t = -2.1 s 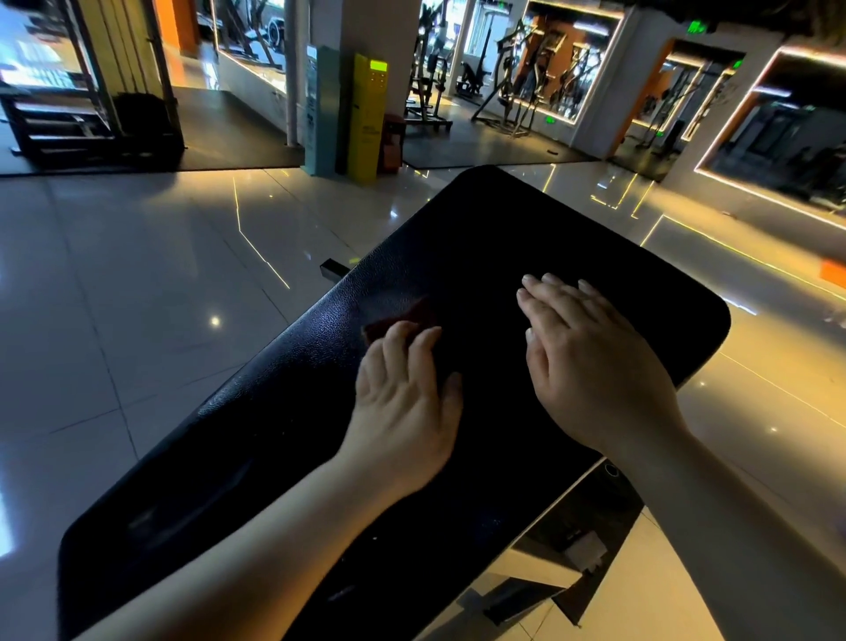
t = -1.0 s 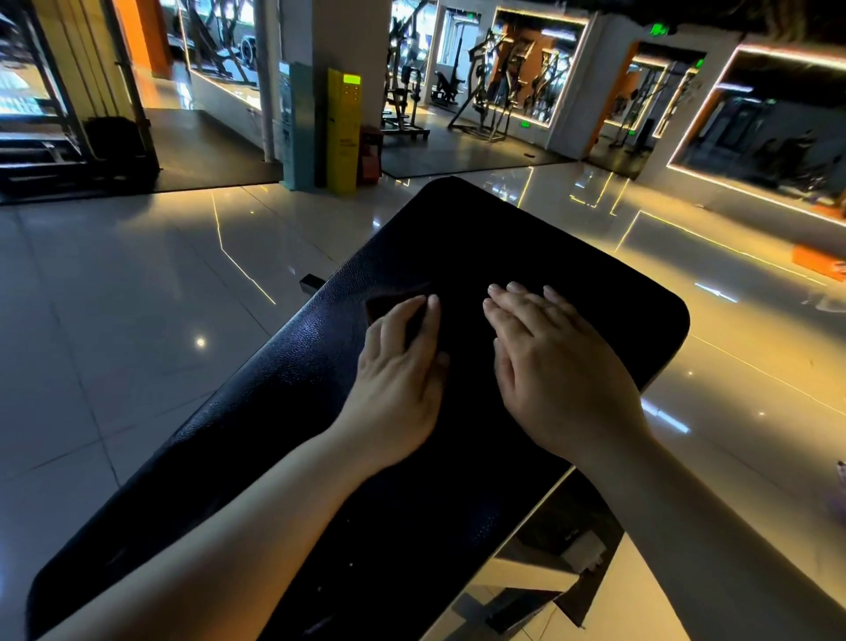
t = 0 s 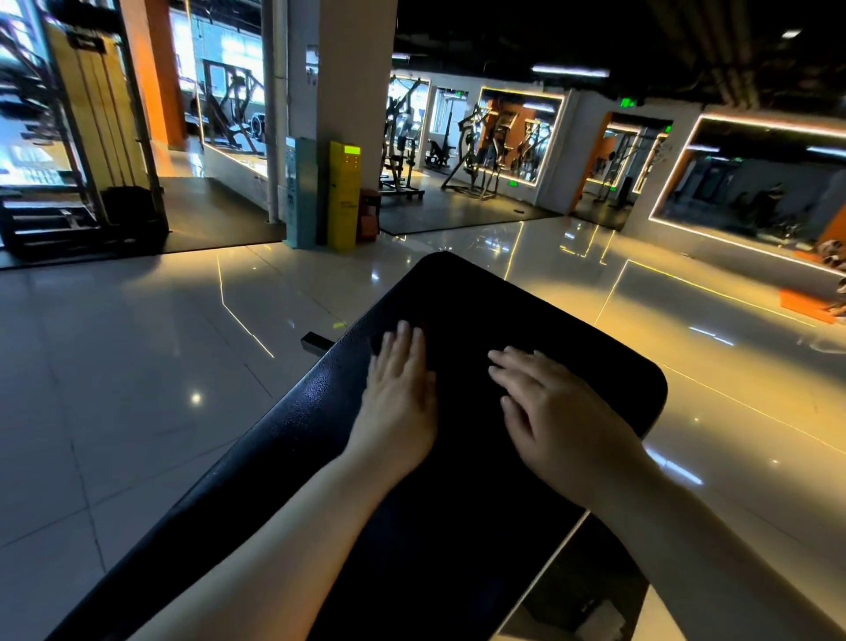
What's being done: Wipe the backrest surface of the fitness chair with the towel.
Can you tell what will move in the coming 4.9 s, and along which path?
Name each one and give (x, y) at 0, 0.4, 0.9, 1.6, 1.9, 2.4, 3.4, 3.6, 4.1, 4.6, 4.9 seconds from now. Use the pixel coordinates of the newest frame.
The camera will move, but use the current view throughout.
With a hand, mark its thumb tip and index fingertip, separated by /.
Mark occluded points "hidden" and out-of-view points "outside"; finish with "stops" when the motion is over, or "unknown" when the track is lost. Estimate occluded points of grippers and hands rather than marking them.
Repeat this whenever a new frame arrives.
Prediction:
dark red towel: (397, 344) (382, 344) (437, 345) (450, 312) (412, 289) (507, 275) (504, 293) (500, 316) (496, 330) (560, 371) (510, 349)
left hand: (433, 370)/(419, 319) (417, 374)/(405, 323) (449, 392)/(468, 349) (469, 354)/(478, 305) (451, 312)/(435, 271) (496, 300)/(512, 263) (521, 340)/(524, 283) (513, 357)/(524, 298) (530, 375)/(521, 315) (584, 438)/(602, 378) (540, 402)/(543, 343)
right hand: (505, 397)/(489, 367) (524, 371)/(509, 339) (521, 374)/(506, 341) (520, 373)/(506, 343) (520, 373)/(510, 339) (521, 372)/(519, 342) (562, 360)/(568, 319) (576, 366)/(578, 315) (607, 380)/(606, 331) (600, 391)/(604, 341) (607, 390)/(606, 340)

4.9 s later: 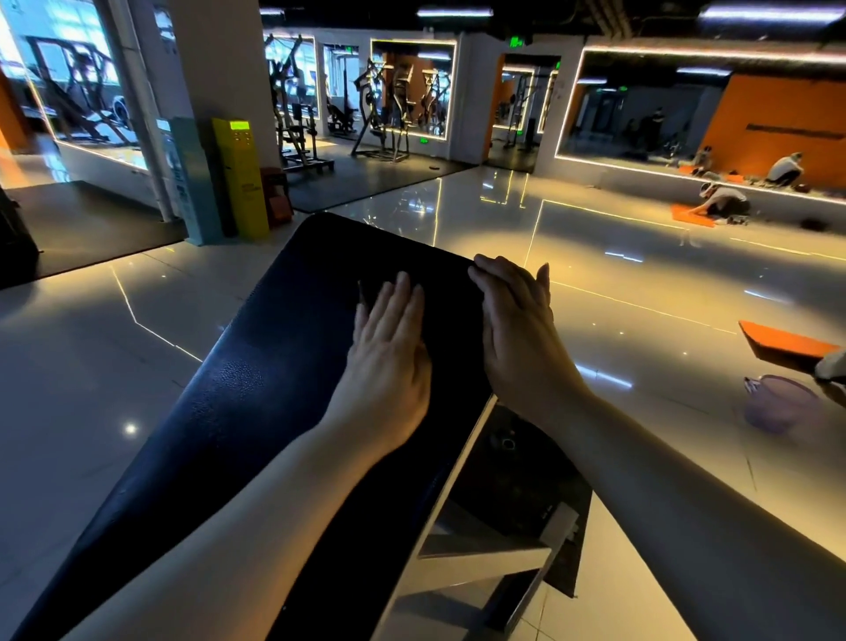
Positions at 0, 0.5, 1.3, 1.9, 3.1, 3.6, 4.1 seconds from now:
dark red towel: (387, 293) (408, 345) (427, 372) (310, 337) (316, 326) (336, 321) (295, 303)
left hand: (423, 337)/(420, 282) (445, 408)/(452, 347) (437, 450)/(467, 389) (351, 377)/(346, 322) (352, 385)/(356, 321) (357, 369)/(365, 309) (318, 335)/(299, 284)
right hand: (485, 313)/(479, 267) (487, 312)/(478, 269) (488, 313)/(476, 272) (441, 328)/(441, 286) (413, 342)/(403, 307) (418, 346)/(408, 310) (422, 343)/(418, 302)

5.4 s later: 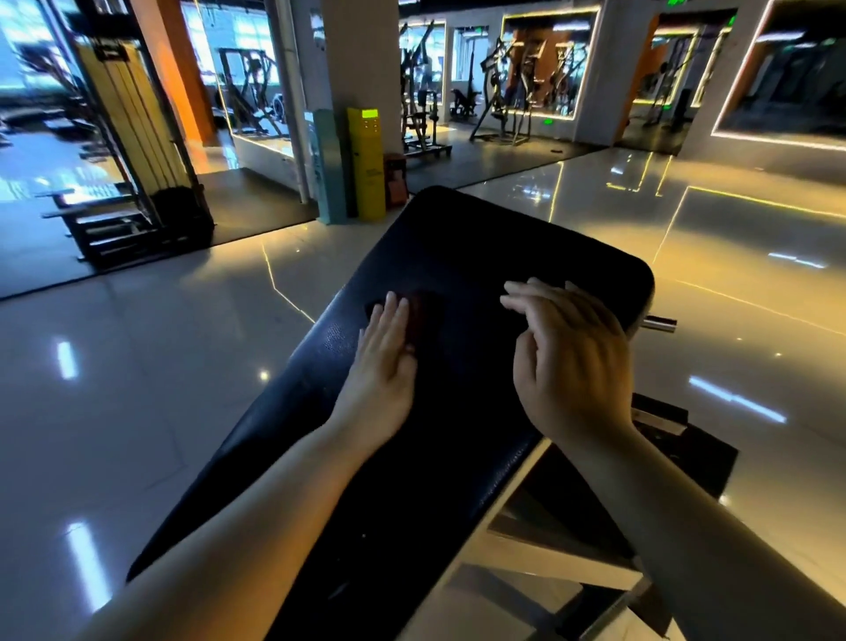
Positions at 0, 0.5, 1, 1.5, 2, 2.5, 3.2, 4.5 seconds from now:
dark red towel: (399, 315) (416, 312) (406, 340) (381, 357) (358, 342) (327, 314) (387, 347) (399, 314)
left hand: (405, 350)/(405, 292) (451, 350)/(446, 289) (422, 416)/(440, 336) (375, 425)/(410, 372) (346, 398)/(367, 339) (328, 355)/(331, 298) (362, 408)/(391, 347) (404, 364)/(418, 302)
right hand: (531, 324)/(508, 299) (542, 332)/(525, 286) (489, 365)/(499, 316) (466, 383)/(481, 334) (468, 382)/(480, 335) (462, 385)/(479, 339) (460, 385)/(477, 340) (481, 381)/(510, 337)

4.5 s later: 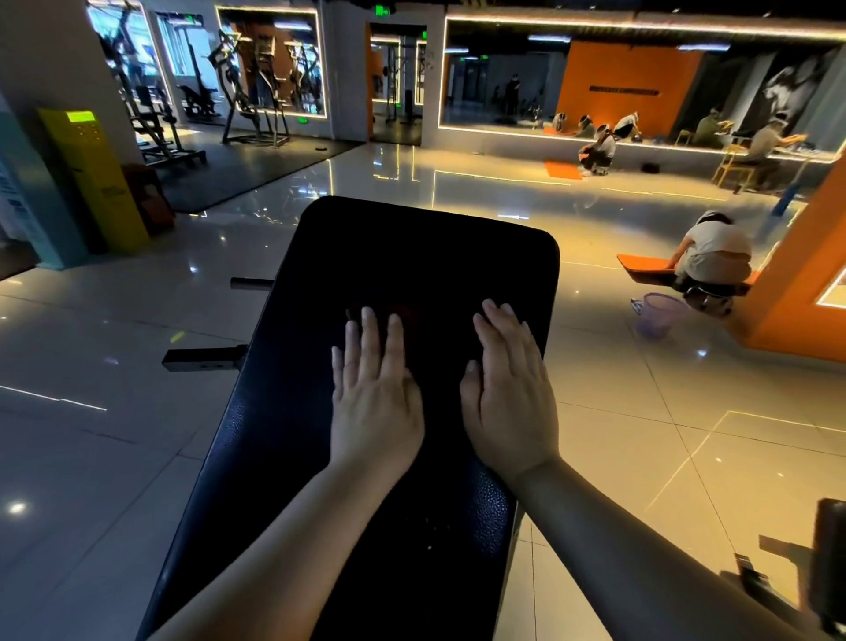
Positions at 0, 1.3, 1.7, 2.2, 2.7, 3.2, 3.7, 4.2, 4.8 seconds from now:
dark red towel: (377, 328) (429, 406) (432, 411) (434, 399) (432, 425) (476, 335) (456, 379) (434, 476) (420, 500)
left hand: (404, 372)/(389, 311) (441, 485)/(432, 411) (439, 484)/(433, 415) (420, 450)/(423, 403) (393, 463)/(399, 404) (394, 468)/(397, 404) (387, 464)/(398, 404) (376, 477)/(395, 409) (376, 554)/(385, 500)
right hand: (477, 359)/(481, 315) (460, 444)/(469, 382) (488, 449)/(470, 413) (423, 488)/(444, 405) (468, 465)/(452, 435) (516, 366)/(495, 314) (489, 418)/(476, 367) (449, 526)/(434, 469) (422, 551)/(415, 487)

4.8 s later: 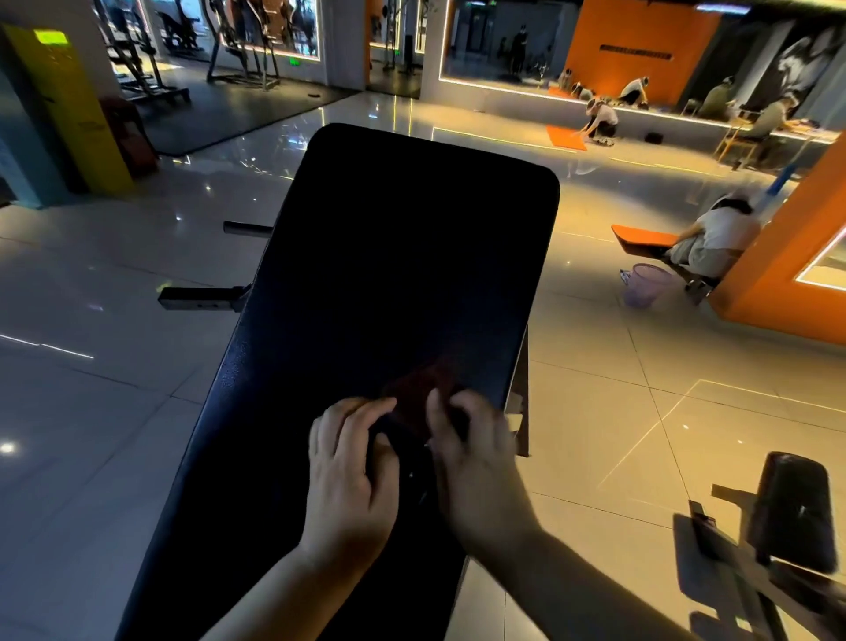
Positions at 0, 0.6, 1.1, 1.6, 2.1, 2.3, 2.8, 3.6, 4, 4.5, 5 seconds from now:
dark red towel: (420, 400) (368, 378) (378, 383) (393, 379) (320, 376) (351, 387) (268, 376) (216, 369) (210, 368) (221, 327) (315, 293)
left hand: (382, 440)/(390, 399) (394, 435)/(366, 369) (403, 442)/(398, 373) (392, 433)/(399, 376) (318, 426)/(328, 373) (348, 447)/(370, 390) (273, 416)/(266, 363) (241, 398)/(204, 355) (233, 400)/(179, 360) (269, 348)/(215, 303) (348, 327)/(326, 273)
right hand: (420, 444)/(417, 389) (467, 380)/(457, 332) (469, 387)/(452, 340) (459, 382)/(446, 340) (435, 379)/(423, 333) (430, 378)/(421, 334) (427, 376)/(421, 333) (428, 379)/(421, 337) (424, 381)/(417, 340) (416, 369)/(414, 340) (417, 376)/(414, 346)

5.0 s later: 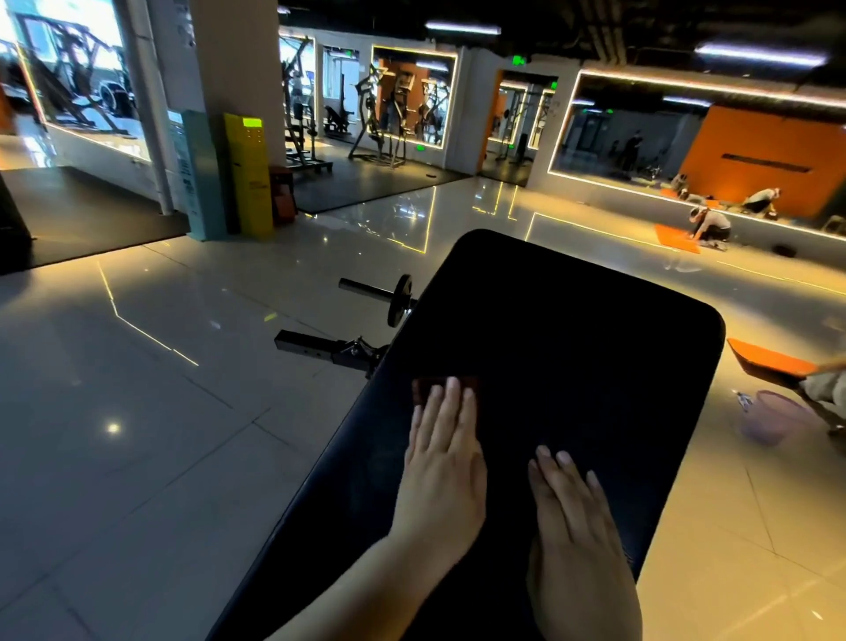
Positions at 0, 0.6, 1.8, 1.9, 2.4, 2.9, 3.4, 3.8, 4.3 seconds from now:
dark red towel: (446, 395) (415, 367) (437, 438) (425, 439) (420, 440) (489, 486) (507, 497) (531, 498) (586, 462)
left hand: (471, 438)/(461, 378) (432, 412)/(420, 350) (439, 498)/(447, 424) (451, 503)/(437, 425) (448, 501)/(427, 430) (434, 574)/(464, 470) (488, 527)/(481, 465) stops
right hand: (535, 511)/(530, 469) (536, 510)/(543, 458) (544, 517)/(554, 465) (542, 518)/(554, 465) (537, 516)/(540, 460) (463, 557)/(490, 480) (531, 550)/(532, 484) (560, 548)/(554, 484) (603, 513)/(614, 453)

